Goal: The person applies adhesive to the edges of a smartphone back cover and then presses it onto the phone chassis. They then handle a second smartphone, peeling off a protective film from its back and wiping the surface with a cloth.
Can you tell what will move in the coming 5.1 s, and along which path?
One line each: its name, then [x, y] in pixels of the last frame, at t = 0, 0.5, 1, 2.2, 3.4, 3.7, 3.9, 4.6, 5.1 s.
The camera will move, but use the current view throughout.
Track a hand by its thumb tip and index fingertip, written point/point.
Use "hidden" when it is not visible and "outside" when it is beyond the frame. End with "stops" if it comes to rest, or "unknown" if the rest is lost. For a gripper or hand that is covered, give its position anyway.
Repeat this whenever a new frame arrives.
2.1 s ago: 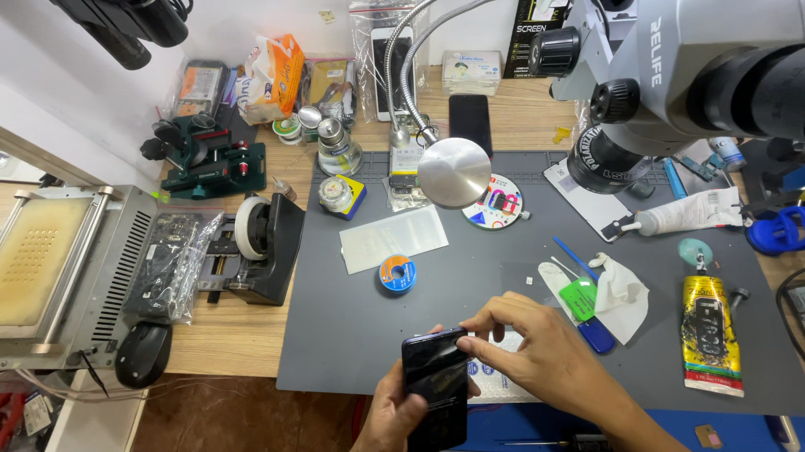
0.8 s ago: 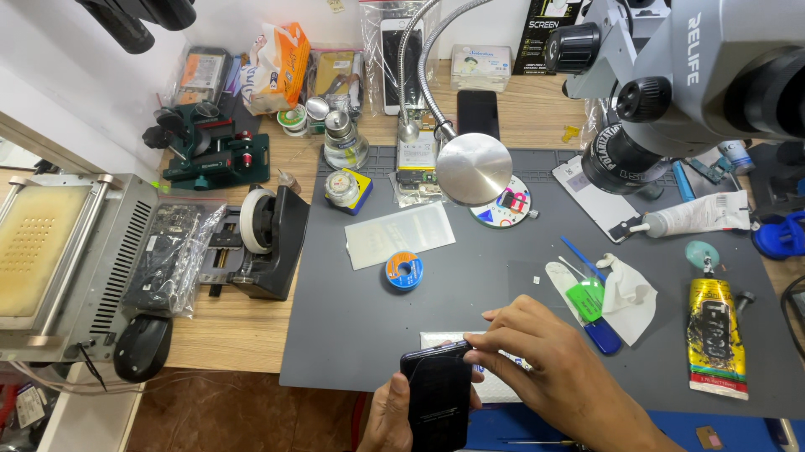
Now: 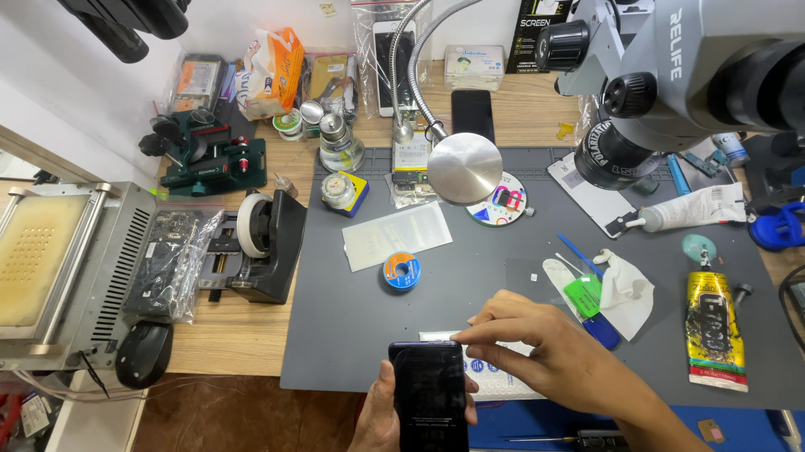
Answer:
black smartphone with printed protective film: [430, 399] [426, 397] [422, 395] [421, 408] [417, 404] [418, 392] [408, 346] [410, 317] [426, 290]
left hand: [384, 367]/[463, 369] [384, 357]/[461, 364] [415, 381]/[444, 372] [430, 400]/[448, 370] [416, 392]/[444, 361] [403, 365]/[444, 347] [358, 321]/[411, 296] [399, 325]/[407, 280] [380, 336]/[384, 280]
right hand: [474, 357]/[449, 351] [461, 359]/[451, 359] [449, 357]/[437, 320] [461, 367]/[449, 345] [480, 353]/[457, 345] [491, 344]/[447, 324] [483, 371]/[460, 330] [454, 399]/[451, 348] [469, 301]/[460, 282]

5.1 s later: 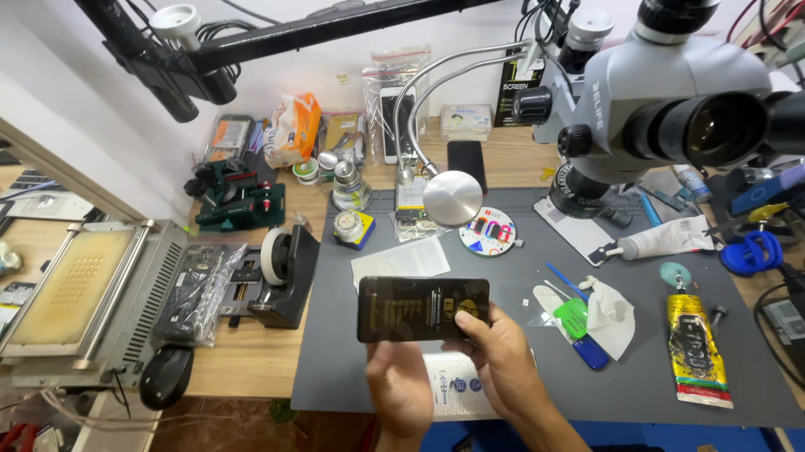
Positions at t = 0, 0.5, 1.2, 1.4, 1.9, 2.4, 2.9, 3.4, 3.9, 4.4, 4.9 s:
black smartphone with printed protective film: [424, 309] [456, 330] [450, 315] [444, 314] [455, 319] [466, 344] [465, 343] [466, 344] [464, 347] [458, 347] [423, 323]
left hand: [383, 346]/[387, 300] [456, 339]/[465, 312] [454, 327]/[458, 307] [448, 324]/[449, 297] [451, 330]/[458, 313] [461, 353]/[469, 336] [461, 349]/[470, 332] [461, 345]/[471, 328] [459, 345]/[469, 337] [454, 346]/[463, 332] [413, 322]/[421, 310]
right hand: [463, 320]/[455, 305] [474, 311]/[472, 293] [475, 286]/[473, 276] [472, 319]/[459, 307] [489, 285]/[476, 277] [496, 316]/[488, 315] [492, 314]/[487, 311] [488, 309]/[484, 306] [476, 304]/[481, 310] [467, 309]/[476, 307] [474, 340]/[474, 307]

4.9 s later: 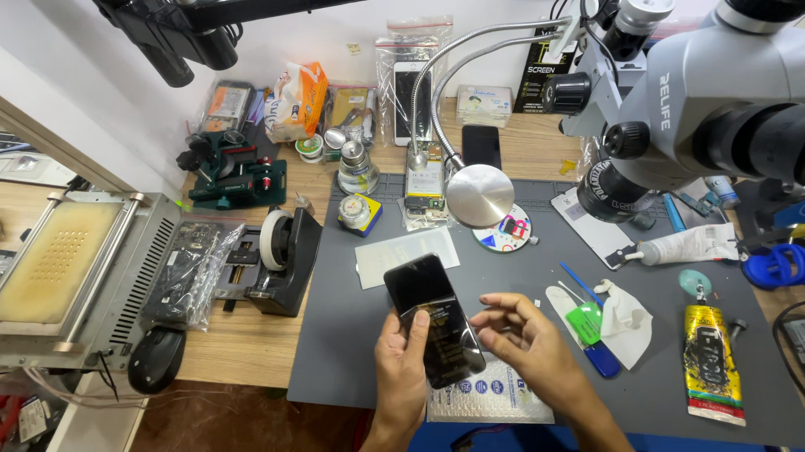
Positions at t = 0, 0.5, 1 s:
black smartphone with printed protective film: [434, 321] [417, 310] [455, 330]
left hand: [424, 321]/[431, 307] [402, 320]/[403, 302] [352, 331]/[417, 316]
right hand: [485, 341]/[486, 306] [451, 342]/[477, 303] [496, 331]/[513, 261]

